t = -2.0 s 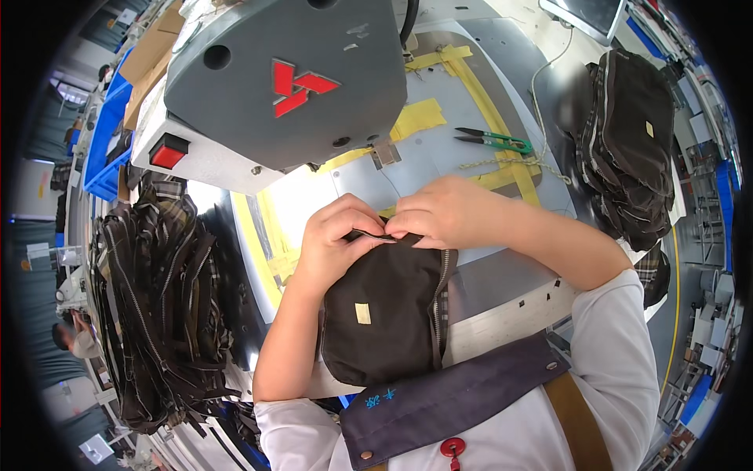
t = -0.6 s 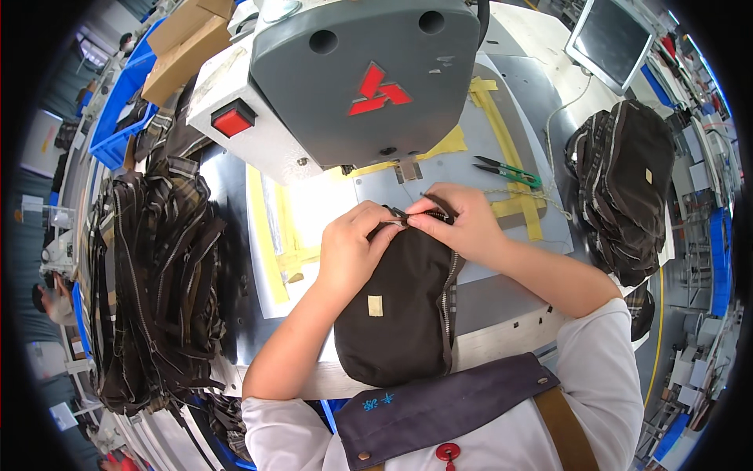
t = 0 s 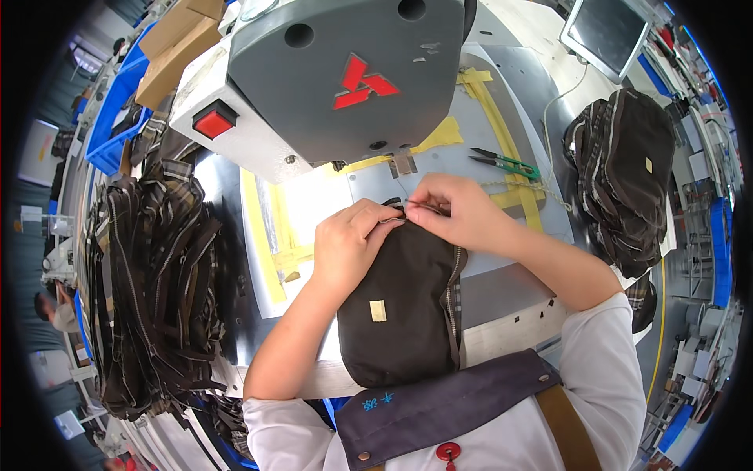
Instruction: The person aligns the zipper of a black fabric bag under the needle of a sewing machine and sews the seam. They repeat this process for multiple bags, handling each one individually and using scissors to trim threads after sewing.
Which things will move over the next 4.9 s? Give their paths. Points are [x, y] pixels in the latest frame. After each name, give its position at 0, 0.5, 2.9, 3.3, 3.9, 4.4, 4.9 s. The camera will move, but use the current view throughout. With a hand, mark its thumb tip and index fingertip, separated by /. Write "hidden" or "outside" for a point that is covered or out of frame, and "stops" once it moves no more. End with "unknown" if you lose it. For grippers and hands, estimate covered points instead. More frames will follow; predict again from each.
left hand: [393, 224]/[391, 212] [388, 218]/[384, 212] [395, 219]/[389, 213] [391, 222]/[383, 216] [383, 213]/[377, 211] [389, 216]/[382, 211] [387, 203]/[381, 199]
right hand: [410, 216]/[415, 214] [410, 215]/[414, 213] [408, 214]/[406, 212] [404, 215]/[407, 211] [406, 215]/[410, 210] [401, 213]/[404, 205] [409, 205]/[414, 195]

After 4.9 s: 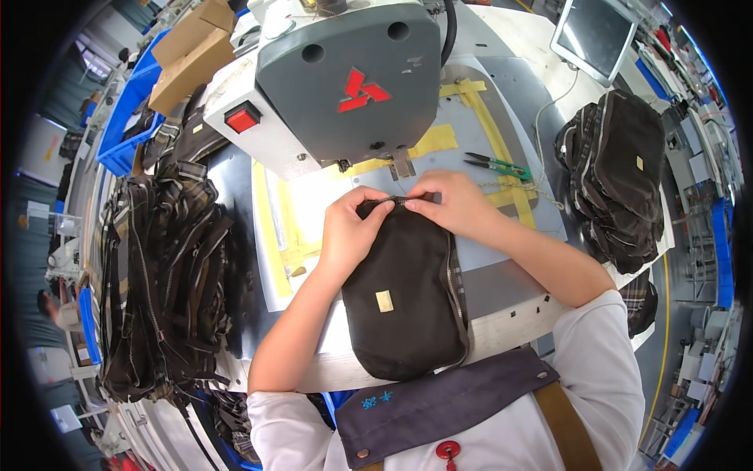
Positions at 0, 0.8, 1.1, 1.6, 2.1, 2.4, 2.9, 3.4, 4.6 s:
black zippered fabric bag: [405, 290] [419, 272] [422, 267] [422, 263] [419, 264] [421, 265] [419, 263] stops
left hand: [388, 205]/[383, 202] [393, 187]/[381, 186] [390, 182]/[379, 180] [388, 173]/[381, 163] [390, 173]/[383, 163] [389, 172]/[381, 165] [391, 193]/[388, 175] [394, 204]/[393, 182] [391, 206]/[393, 180]
right hand: [409, 207]/[414, 198] [417, 181]/[417, 173] [416, 174]/[415, 168] [416, 173]/[409, 172] [421, 184]/[408, 174] [424, 187]/[404, 174] [419, 185]/[403, 175] [419, 171]/[420, 163] [418, 172]/[408, 172]

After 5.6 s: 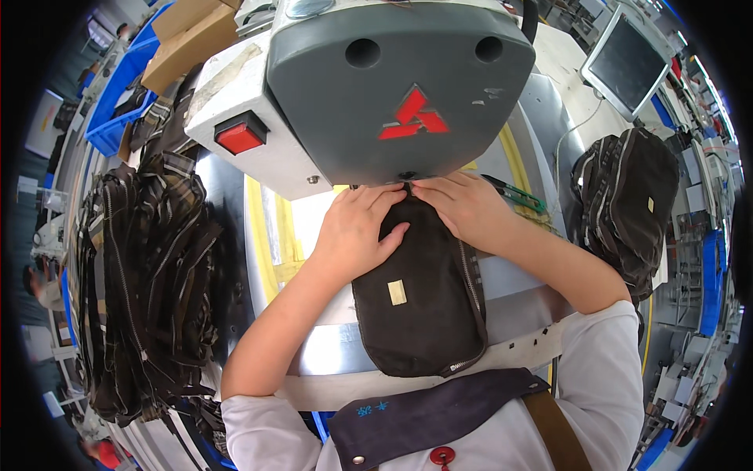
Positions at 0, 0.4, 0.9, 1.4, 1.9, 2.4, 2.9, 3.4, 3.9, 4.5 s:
black zippered fabric bag: [419, 286] [418, 285] [416, 278] [417, 274] [422, 285] [422, 283] [420, 276] [420, 277] [395, 293] [385, 346]
left hand: [399, 226]/[402, 195] [398, 225]/[401, 193] [399, 210]/[394, 185] [398, 208]/[393, 185] [399, 221]/[398, 200] [399, 218]/[398, 197] [394, 207]/[393, 186] [395, 207]/[395, 187] [391, 211]/[378, 200] [392, 283]/[387, 271]
right hand: [440, 207]/[420, 189] [439, 205]/[419, 187] [436, 195]/[418, 179] [435, 196]/[417, 179] [439, 208]/[419, 190] [439, 205]/[421, 187] [439, 197]/[422, 180] [437, 197]/[422, 180] [420, 220]/[419, 211] [497, 186]/[497, 171]

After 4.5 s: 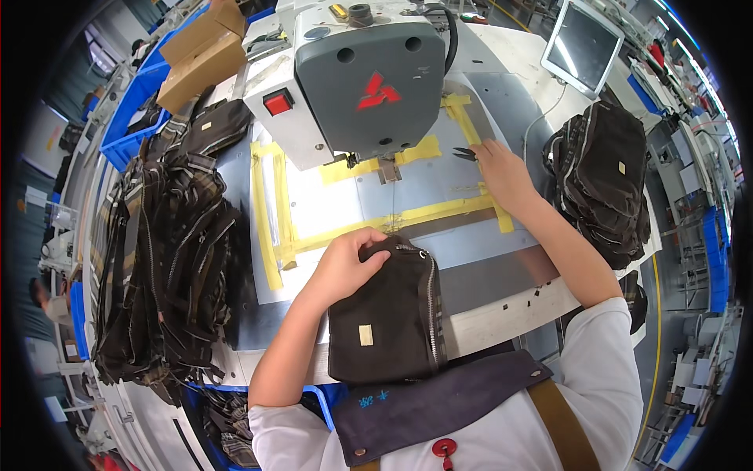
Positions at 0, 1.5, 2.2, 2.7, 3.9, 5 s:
black zippered fabric bag: [385, 316] [384, 311] [398, 309] [383, 304] [427, 281] [432, 279]
green thread snips: [482, 158] [466, 170] [473, 168] stops
left hand: [388, 256]/[383, 247] [377, 243]/[377, 243] [392, 267]/[381, 273] [344, 230]/[322, 210] [396, 213]/[392, 203] [386, 211]/[386, 211]
right hand: [474, 170]/[473, 157] [437, 178]/[444, 168] [427, 240]/[417, 221] [406, 286]/[395, 266] [409, 205]/[407, 199] [399, 204]/[399, 199]

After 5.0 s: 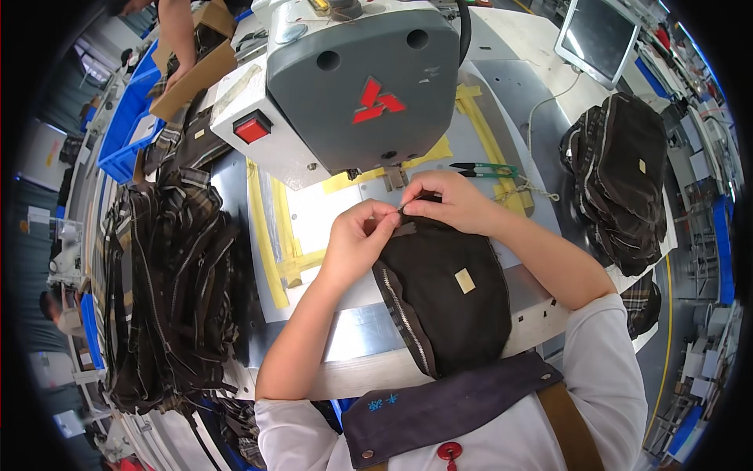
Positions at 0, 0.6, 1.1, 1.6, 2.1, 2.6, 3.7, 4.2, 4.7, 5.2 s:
left hand: [394, 220]/[394, 219] [390, 218]/[385, 220] [399, 228]/[392, 223] [393, 226]/[390, 217] [397, 232]/[400, 230] [410, 237]/[410, 232] [399, 238]/[390, 231] [404, 230]/[398, 225] [397, 224]/[394, 221] [399, 223]/[394, 222]
right hand: [408, 213]/[408, 207] [419, 235]/[412, 226] [421, 223]/[418, 217] [416, 224]/[416, 219] [423, 220]/[414, 207] [410, 220]/[413, 219] [412, 235]/[416, 230] [413, 227]/[417, 217] [420, 223]/[417, 212] [421, 223]/[424, 217]

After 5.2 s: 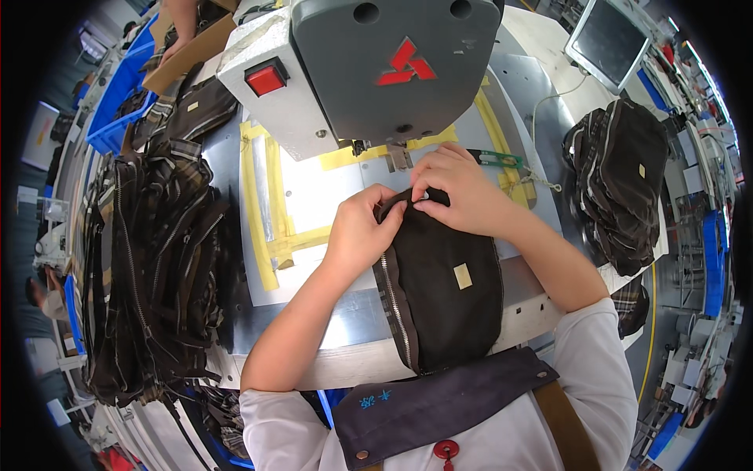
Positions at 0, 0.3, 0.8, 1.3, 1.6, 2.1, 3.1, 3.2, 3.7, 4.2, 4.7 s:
black zippered fabric bag: [440, 286] [440, 286] [440, 287] [439, 281] [440, 284] [439, 286] [438, 286] [440, 280] [438, 254] stops
left hand: [400, 206]/[395, 205] [400, 206]/[397, 201] [402, 216]/[396, 207] [391, 225]/[395, 214] [399, 222]/[401, 212] [413, 224]/[394, 224] [402, 206]/[398, 209] [397, 199]/[393, 199] [387, 168]/[379, 167] [382, 169]/[390, 160] [378, 174]/[391, 166]
right hand: [423, 207]/[427, 201] [420, 204]/[424, 195] [422, 214]/[418, 202] [430, 233]/[429, 222] [424, 223]/[425, 214] [415, 213]/[417, 208] [415, 200]/[417, 198] [415, 192]/[419, 190] [411, 163]/[417, 163] [406, 154]/[407, 149] [407, 156]/[407, 150]

